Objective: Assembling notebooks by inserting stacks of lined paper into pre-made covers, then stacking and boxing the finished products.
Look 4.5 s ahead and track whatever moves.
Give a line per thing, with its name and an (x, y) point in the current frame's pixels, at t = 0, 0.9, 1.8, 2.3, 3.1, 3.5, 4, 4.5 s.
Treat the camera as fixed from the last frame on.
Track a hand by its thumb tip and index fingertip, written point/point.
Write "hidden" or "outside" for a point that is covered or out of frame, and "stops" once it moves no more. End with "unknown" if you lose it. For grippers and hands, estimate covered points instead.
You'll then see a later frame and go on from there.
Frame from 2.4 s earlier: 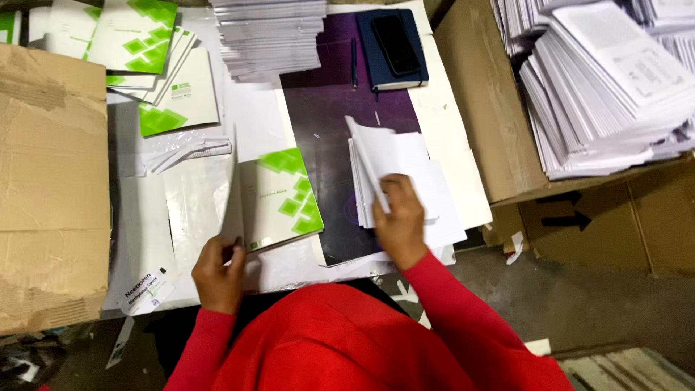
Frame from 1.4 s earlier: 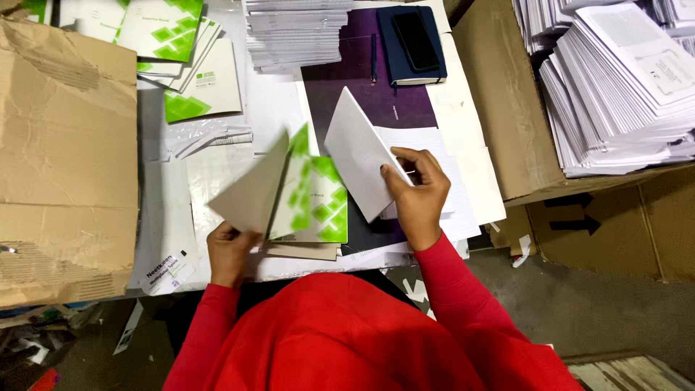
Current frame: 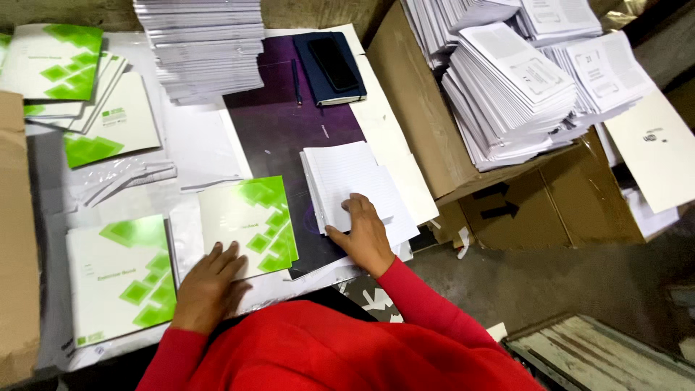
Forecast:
green and white notebook cover: (245, 225) (211, 226) (131, 286) (130, 271) (122, 269) (122, 269) (122, 269) hidden
green and white notebook cover: hidden (266, 230) (266, 230) (266, 230) (256, 220) (202, 236) (192, 251) (122, 268)
lined paper insert: (342, 185) (331, 166) hidden hidden hidden hidden hidden hidden
lined paper insert: hidden hidden (348, 187) (348, 182) (351, 183) (291, 204) hidden hidden
left hand: (248, 285)/(244, 260) (201, 255)/(193, 256) (137, 302)/(118, 302) (113, 291)/(103, 281) (249, 279)/(252, 263) (174, 261)/(174, 263) (168, 293)/(147, 279) (156, 286)/(156, 271)
right hand: (329, 228)/(345, 204) (352, 175)/(360, 179) (152, 346)/(138, 350) (325, 221)/(337, 192) (348, 219)/(349, 220) (272, 242)/(266, 233) (195, 323)/(177, 309) (325, 219)/(339, 196)

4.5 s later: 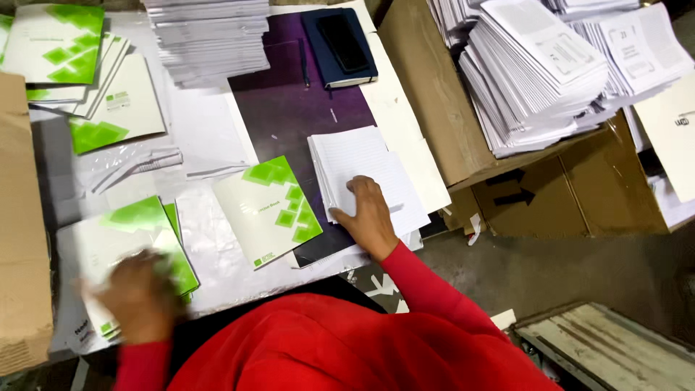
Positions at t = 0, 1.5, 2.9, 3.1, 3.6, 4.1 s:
green and white notebook cover: (128, 255) (100, 258) hidden hidden hidden hidden
green and white notebook cover: (268, 212) (170, 221) (103, 282) (103, 282) hidden hidden
green and white notebook cover: hidden (291, 206) (195, 188) (171, 198) (136, 244) (129, 260)
green and white notebook cover: hidden hidden (333, 310) (333, 310) (333, 310) (290, 228)
lined paper insert: hidden (368, 175) (323, 150) (261, 181) hidden hidden
left hand: (164, 272)/(163, 257) (173, 259)/(155, 258) (180, 227)/(168, 245) (156, 236)/(151, 254) (121, 272)/(115, 264) (299, 273)/(292, 251)
right hand: (332, 209)/(348, 186) (187, 295)/(176, 285) (341, 183)/(342, 183) (257, 211)/(251, 209) (244, 285)/(228, 279) (349, 222)/(345, 194)

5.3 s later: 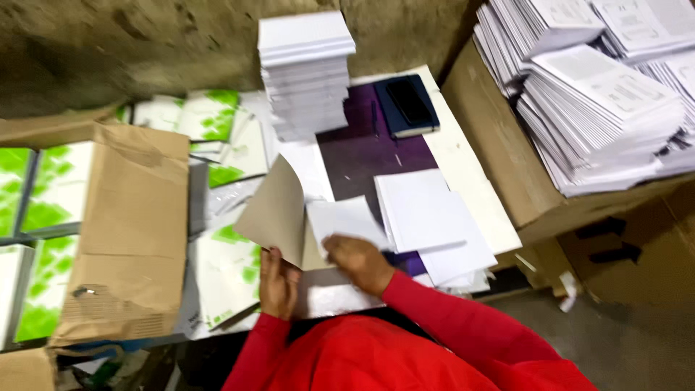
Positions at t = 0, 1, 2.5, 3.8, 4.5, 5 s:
green and white notebook cover: (285, 217) (181, 246) (210, 257) stops
green and white notebook cover: (208, 115) (200, 120) (314, 230) (284, 230) (268, 244) (283, 233)
lined paper insert: (421, 209) (421, 209) (442, 183) (364, 203) (321, 282) (321, 282)
left hand: (267, 255)/(269, 249) (226, 289)/(220, 276) (307, 272)/(309, 249) (277, 274)/(275, 275) (273, 283)/(265, 261) (302, 279)/(294, 257)
right hand: (327, 264)/(323, 249) (203, 152)/(203, 119) (442, 198)/(444, 165) (377, 201)/(390, 171) (332, 232)/(327, 230) (310, 244)/(308, 242)

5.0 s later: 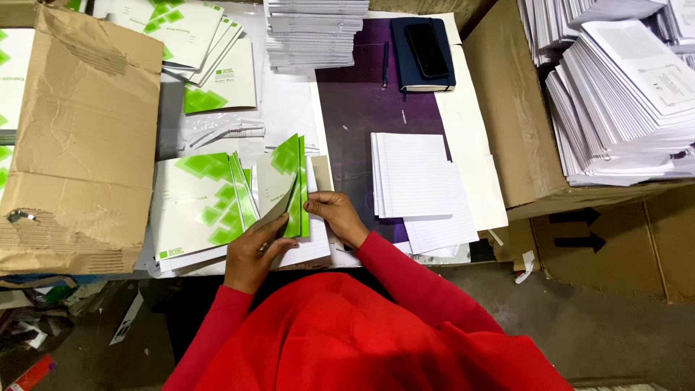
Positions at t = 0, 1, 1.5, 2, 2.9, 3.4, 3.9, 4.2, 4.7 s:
green and white notebook cover: (306, 195) (308, 156) (308, 156) (308, 156) (308, 156) hidden hidden hidden hidden
green and white notebook cover: hidden hidden (277, 203) (281, 203) (273, 214) (300, 183) (323, 148) stops
green and white notebook cover: hidden hidden hidden hidden hidden hidden (198, 169) (304, 181) (314, 199)
green and white notebook cover: (278, 187) (243, 185) (224, 183) (238, 193) (246, 195) (252, 195) (229, 174) (215, 160) (262, 190)
lined paper insert: (415, 174) (408, 173) (414, 169) (415, 168) (325, 201) (343, 189) (343, 189) hidden hidden
lined paper insert: hidden hidden hidden hidden (417, 170) (417, 170) (417, 170) (413, 165) (339, 191)
right hand: (305, 201)/(301, 199) (407, 171)/(447, 156) (434, 172)/(451, 172) (440, 172)/(450, 155) (312, 208)/(310, 176) (302, 202)/(306, 192) (365, 179)/(394, 155) (397, 184)/(421, 161) (311, 209)/(310, 178)

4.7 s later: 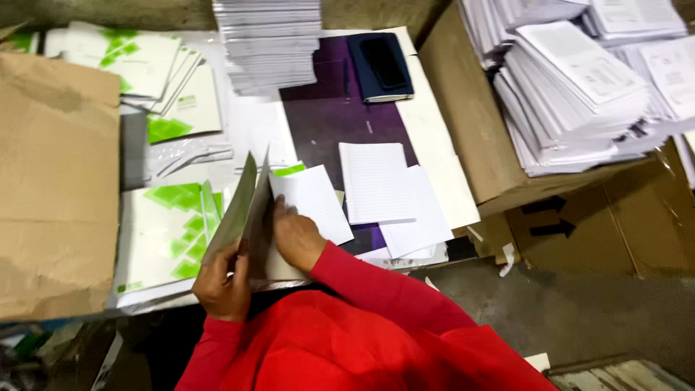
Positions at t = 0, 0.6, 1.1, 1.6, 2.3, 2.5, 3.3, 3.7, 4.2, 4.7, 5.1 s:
green and white notebook cover: (261, 223) (270, 209) (278, 204) (311, 187) (311, 187) hidden hidden hidden hidden hidden hidden
green and white notebook cover: hidden hidden hidden (208, 191) (263, 220) (291, 226) (290, 253) (290, 253) hidden hidden hidden
green and white notebook cover: (232, 215) (210, 213) (214, 216) (112, 185) (244, 216) (262, 208) (233, 190) (246, 210) (282, 208) (278, 211) (279, 216)
lined paper insert: (312, 206) (324, 200) (324, 200) (324, 200) hidden hidden hidden hidden hidden hidden hidden
lined paper insert: (377, 182) (377, 182) (377, 182) (377, 177) (304, 208) (312, 193) hidden hidden hidden hidden hidden
lined paper insert: hidden hidden hidden hidden (378, 183) (378, 183) (372, 176) (361, 166) hidden hidden hidden
left hand: (242, 248)/(240, 245) (225, 241)/(223, 235) (216, 244)/(214, 247) (144, 228)/(139, 246) (252, 254)/(251, 242) (287, 267)/(280, 244) (163, 242)/(95, 234) (218, 248)/(163, 234) (295, 256)/(286, 227) (273, 219)/(230, 209) (283, 218)/(263, 211)
right hand: (287, 228)/(283, 197) (295, 219)/(296, 186) (291, 218)/(299, 174) (334, 194)/(357, 167) (276, 226)/(278, 221) (286, 204)/(286, 210) (345, 196)/(362, 181) (354, 188)/(354, 187) (318, 193)/(310, 188) (318, 237)/(319, 205) (322, 239)/(318, 208)

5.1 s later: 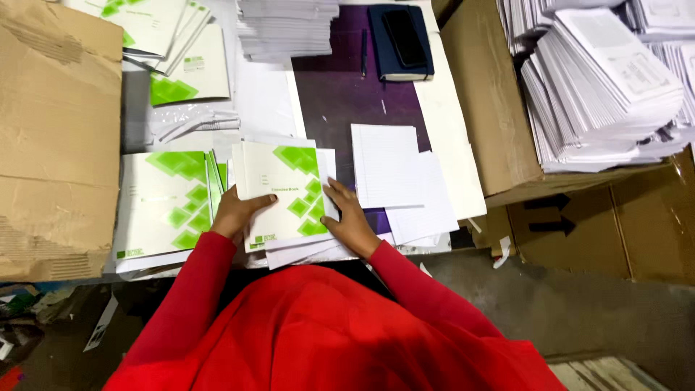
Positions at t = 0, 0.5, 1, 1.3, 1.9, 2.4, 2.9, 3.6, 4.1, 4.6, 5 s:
green and white notebook cover: (163, 204) (163, 204) (163, 204) (163, 204) (163, 204) (163, 204) (145, 208) hidden hidden hidden hidden
green and white notebook cover: (282, 193) (297, 215) (287, 206) (286, 207) (288, 216) (309, 218) (238, 191) (183, 200) (243, 228) (240, 219) (251, 205)
left hand: (287, 196)/(266, 187) (269, 217)/(262, 202) (283, 222)/(258, 192) (291, 231)/(247, 193) (283, 226)/(249, 204) (271, 239)/(258, 214) (154, 231)/(120, 193) (159, 200)/(150, 201) (203, 260)/(199, 229) (235, 222)/(209, 217) (247, 241)/(173, 190)
right hand: (324, 221)/(323, 189) (342, 190)/(329, 187) (313, 212)/(317, 179) (295, 218)/(307, 180) (288, 219)/(301, 195) (312, 209)/(312, 191) (262, 198)/(258, 166) (215, 206)/(229, 175) (295, 176)/(260, 209) (242, 235)/(269, 192) (267, 211)/(271, 163)

